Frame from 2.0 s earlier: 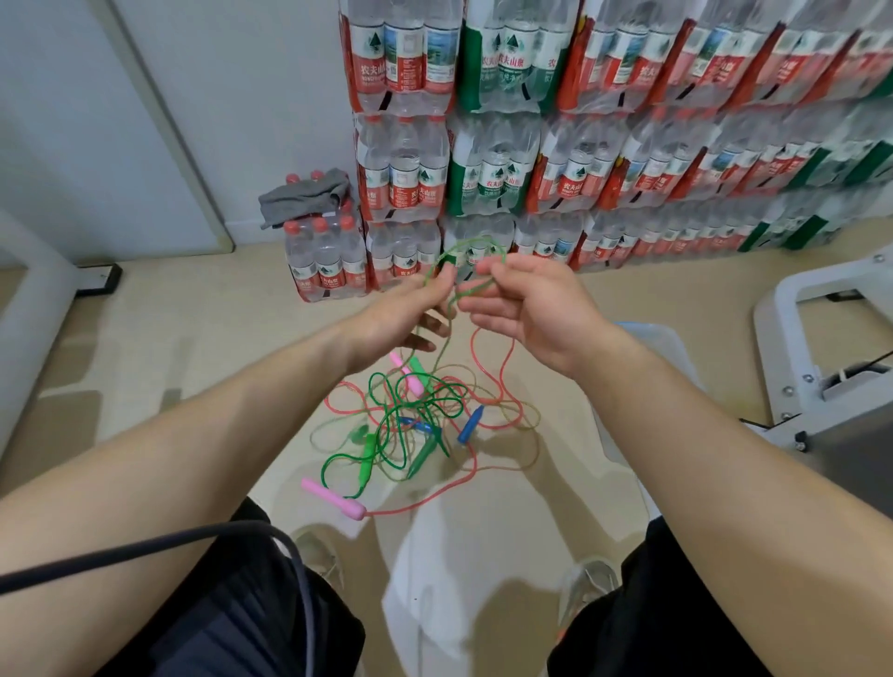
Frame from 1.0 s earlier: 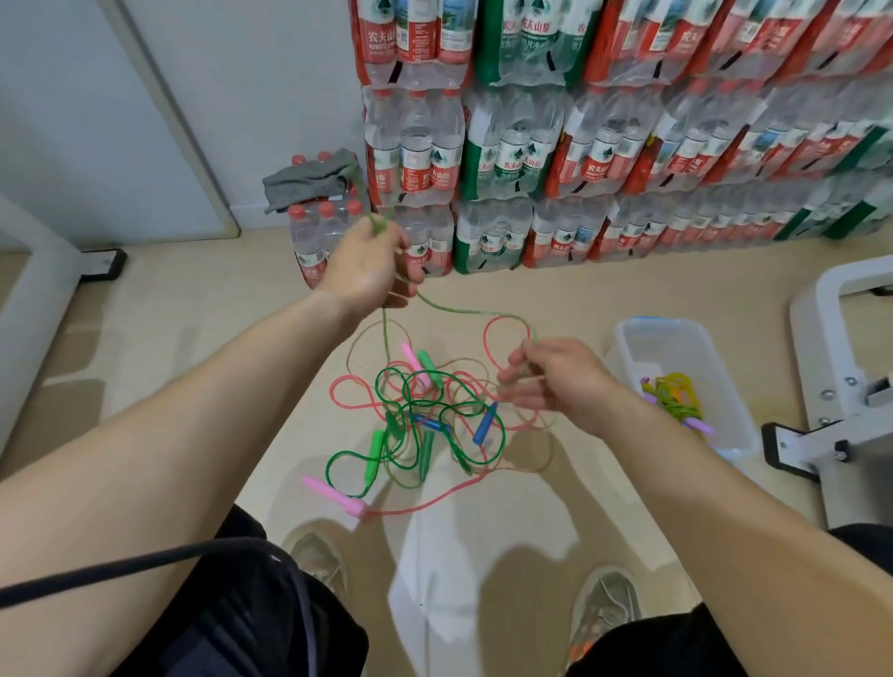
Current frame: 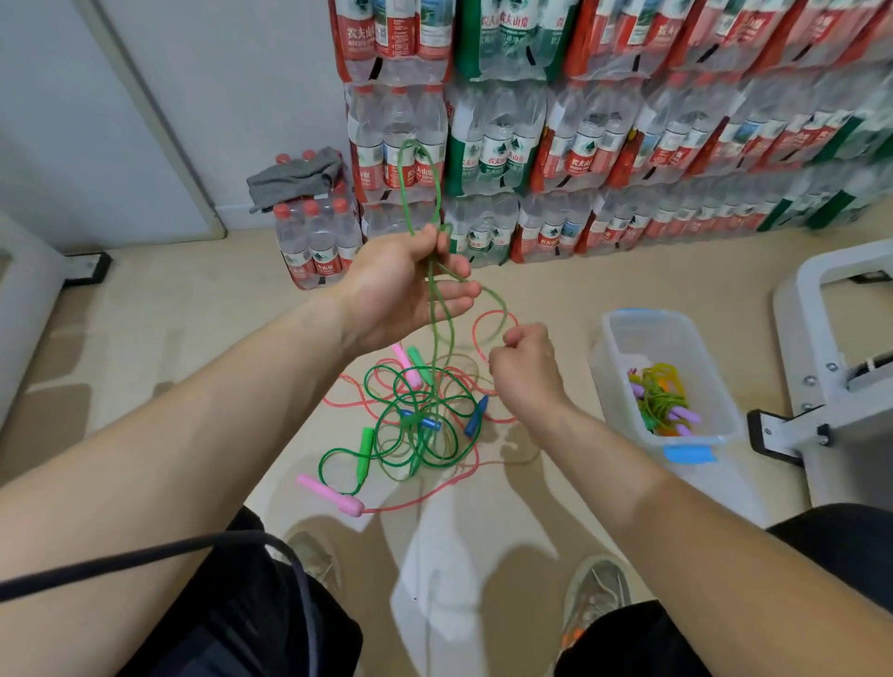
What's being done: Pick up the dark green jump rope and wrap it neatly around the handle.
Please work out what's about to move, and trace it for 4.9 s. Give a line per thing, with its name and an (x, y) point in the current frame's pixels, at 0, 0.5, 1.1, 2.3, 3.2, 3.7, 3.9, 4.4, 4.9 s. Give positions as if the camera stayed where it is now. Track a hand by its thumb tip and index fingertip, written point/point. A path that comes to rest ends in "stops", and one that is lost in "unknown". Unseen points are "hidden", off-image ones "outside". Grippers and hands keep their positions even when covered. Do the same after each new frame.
green jump rope with dark green handles: (434, 293) (415, 282) (457, 312) (478, 314) (479, 325) (454, 316) (450, 311) (463, 304) (397, 316)
left hand: (432, 227)/(445, 248) (380, 216)/(394, 239) (464, 302)/(467, 313) (462, 316)/(445, 325) (472, 315)/(463, 330) (446, 303)/(442, 305) (434, 296)/(427, 294) (462, 306)/(447, 300) (399, 250)/(401, 268)
right hand: (494, 359)/(493, 344) (487, 352)/(478, 358) (543, 254)/(529, 264) (476, 339)/(480, 316) (484, 336)/(511, 330) (482, 317)/(490, 325) (483, 313)/(486, 322) (477, 332)/(460, 327) (564, 395)/(554, 401)

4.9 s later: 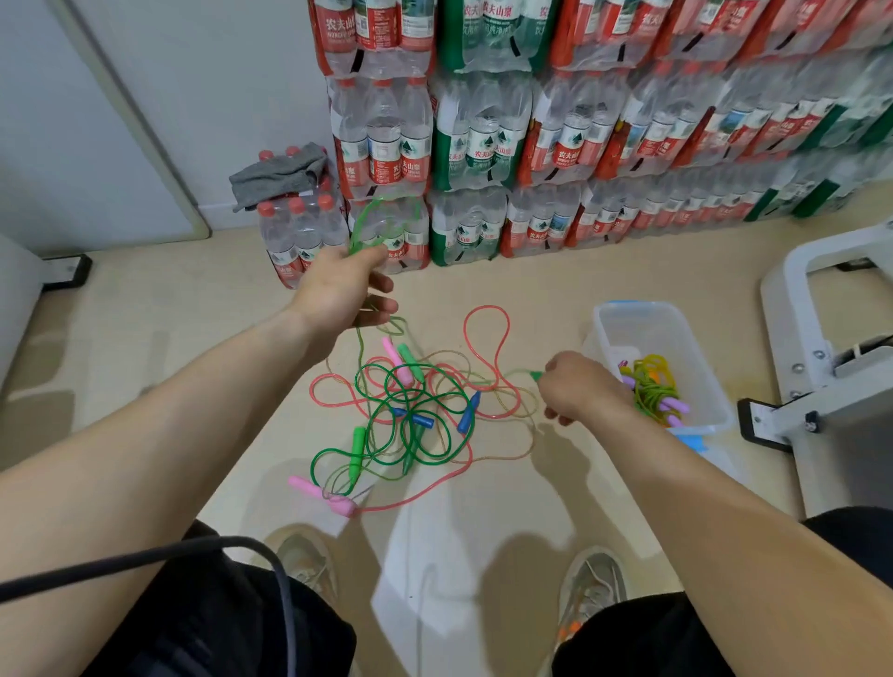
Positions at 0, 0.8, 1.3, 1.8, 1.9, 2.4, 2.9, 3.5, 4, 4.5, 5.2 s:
green jump rope with dark green handles: (384, 314) (454, 304) (500, 295) (488, 347) (496, 371) (498, 450) (496, 437) (449, 363) (407, 380) (408, 371) (450, 408)
left hand: (384, 247)/(386, 265) (390, 239)/(404, 241) (472, 324)/(459, 356) (384, 326)/(377, 348) (408, 317)/(402, 318) (418, 480)/(414, 478) (451, 451)/(444, 451) (458, 307)/(483, 323) (447, 354)/(456, 372) (452, 314)/(458, 365) (486, 349)/(499, 374)
right hand: (555, 389)/(545, 396) (459, 338)/(462, 363) (528, 233)/(520, 253) (522, 344)/(521, 363) (532, 374)/(530, 388) (499, 459)/(501, 473) (510, 439)/(502, 447) (462, 349)/(456, 351) (485, 344)/(451, 308) (486, 309)/(495, 342) (482, 343)/(484, 335)

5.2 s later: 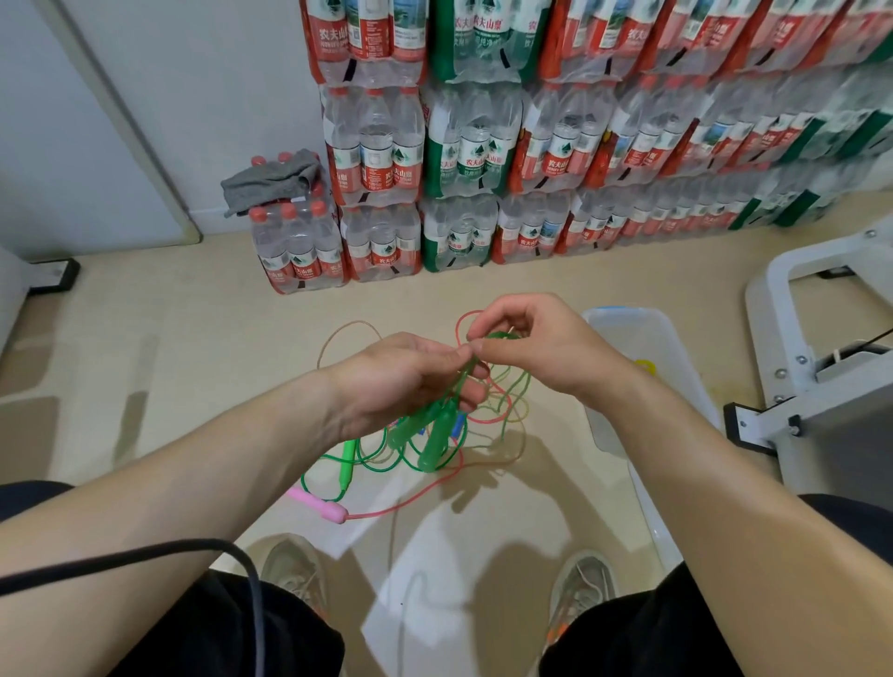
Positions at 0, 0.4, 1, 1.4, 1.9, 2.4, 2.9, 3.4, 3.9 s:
green jump rope with dark green handles: (440, 412) (429, 397) (440, 419) (419, 360) (421, 352) (433, 351) (443, 355) (429, 400) (437, 396)
left hand: (475, 353)/(489, 378) (461, 356)/(473, 377) (476, 389)/(497, 400) (416, 305)/(432, 297) (408, 315)/(415, 293) (440, 335)/(425, 311) (432, 317)/(440, 286) (441, 378)/(468, 354) (455, 346)/(462, 354)
right hand: (472, 348)/(474, 340) (484, 350)/(469, 358) (498, 315)/(496, 315) (465, 342)/(460, 365) (424, 364)/(408, 370) (417, 380)/(421, 396) (441, 372)/(458, 390) (468, 353)/(457, 357) (456, 345)/(460, 358)

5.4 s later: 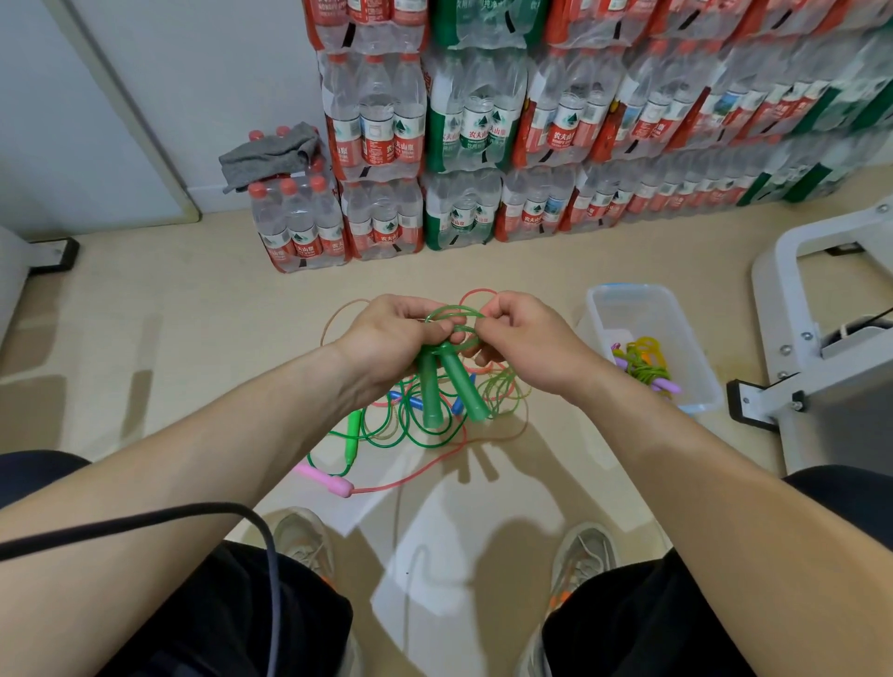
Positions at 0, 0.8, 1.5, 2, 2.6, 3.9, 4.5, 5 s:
green jump rope with dark green handles: (446, 370) (452, 361) (448, 364) (441, 361) (447, 350) (443, 385) (438, 394) (435, 384)
left hand: (446, 334)/(463, 327) (443, 315)/(461, 308) (437, 319)/(462, 315) (461, 351)/(459, 334) (444, 351)/(450, 331) (456, 374)/(458, 351) (453, 380)/(465, 361) (447, 373)/(456, 354)
right hand: (478, 326)/(477, 334) (473, 319)/(455, 311) (467, 330)/(465, 328) (470, 329)/(469, 338) (471, 327)/(475, 335) (526, 293)/(536, 290) (476, 359)/(467, 364) (530, 346)/(524, 362)

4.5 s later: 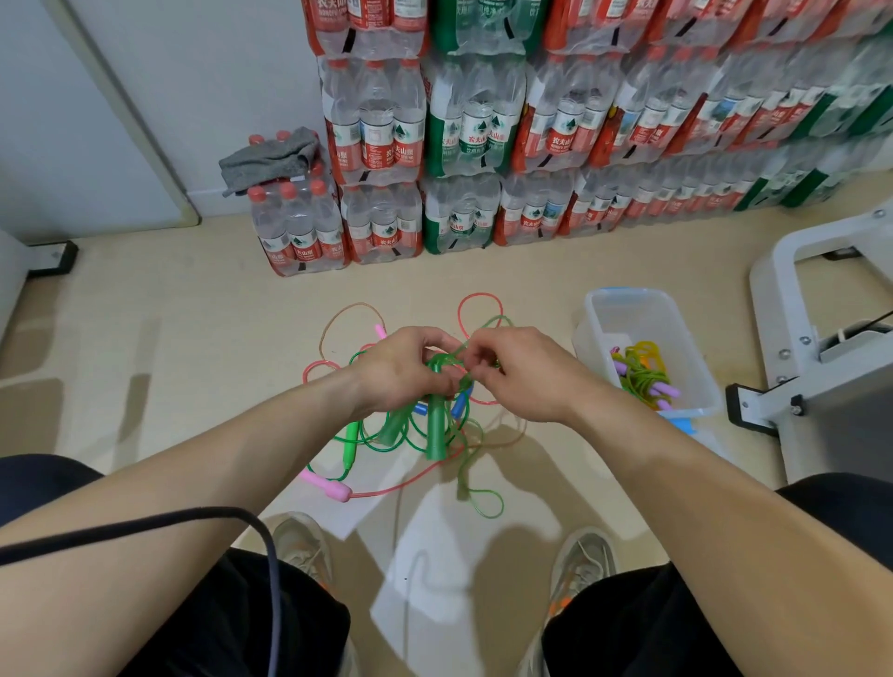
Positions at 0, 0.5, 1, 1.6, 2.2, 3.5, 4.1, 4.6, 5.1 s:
green jump rope with dark green handles: (437, 398) (434, 388) (433, 404) (440, 376) (433, 395) (437, 384) (450, 366) (440, 360) (435, 384)
left hand: (452, 384)/(465, 365) (446, 376)/(456, 357) (451, 389)/(459, 363) (433, 371)/(447, 355) (446, 384)/(461, 372) (449, 379)/(460, 359) (438, 371)/(450, 354) (424, 362)/(431, 347) (438, 382)/(457, 364)
right hand: (475, 362)/(466, 368) (530, 349)/(523, 366) (446, 386)/(474, 392) (562, 327)/(562, 344) (465, 379)/(463, 372) (449, 392)/(466, 390) (516, 292)/(540, 329) (549, 325)/(556, 346) (469, 340)/(473, 375)

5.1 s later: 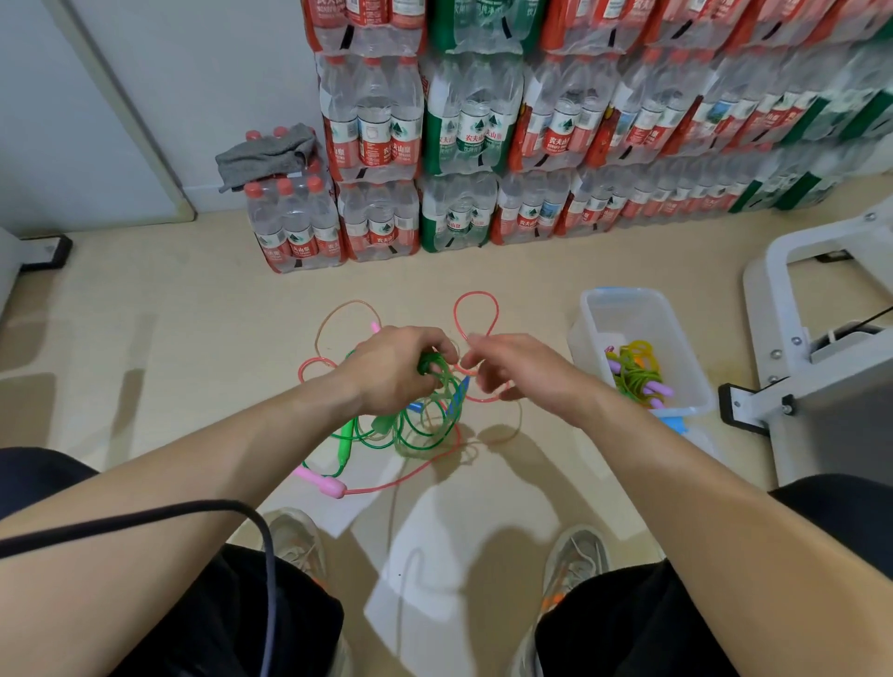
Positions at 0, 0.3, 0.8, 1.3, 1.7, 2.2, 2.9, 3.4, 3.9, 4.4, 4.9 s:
green jump rope with dark green handles: (430, 380) (434, 367) (404, 365) (439, 372) (439, 368) (451, 361) (471, 344) (464, 346) (456, 344) (450, 354) (450, 354)
left hand: (433, 378)/(452, 360) (445, 373)/(460, 355) (415, 341)/(429, 328) (460, 359)/(472, 316) (458, 346)/(465, 310) (450, 341)/(448, 304) (450, 327)/(458, 311) (446, 314)/(448, 310) (424, 298)/(425, 300) (452, 315)/(440, 331) (434, 321)/(421, 322)
right hand: (463, 336)/(468, 371) (453, 368)/(459, 392) (508, 370)/(514, 391) (460, 333)/(466, 347) (472, 313)/(468, 342) (466, 317)/(442, 333) (481, 298)/(467, 315) (474, 305)/(464, 321) (463, 312)/(459, 339) (449, 329)/(446, 344) (459, 347)/(459, 364)

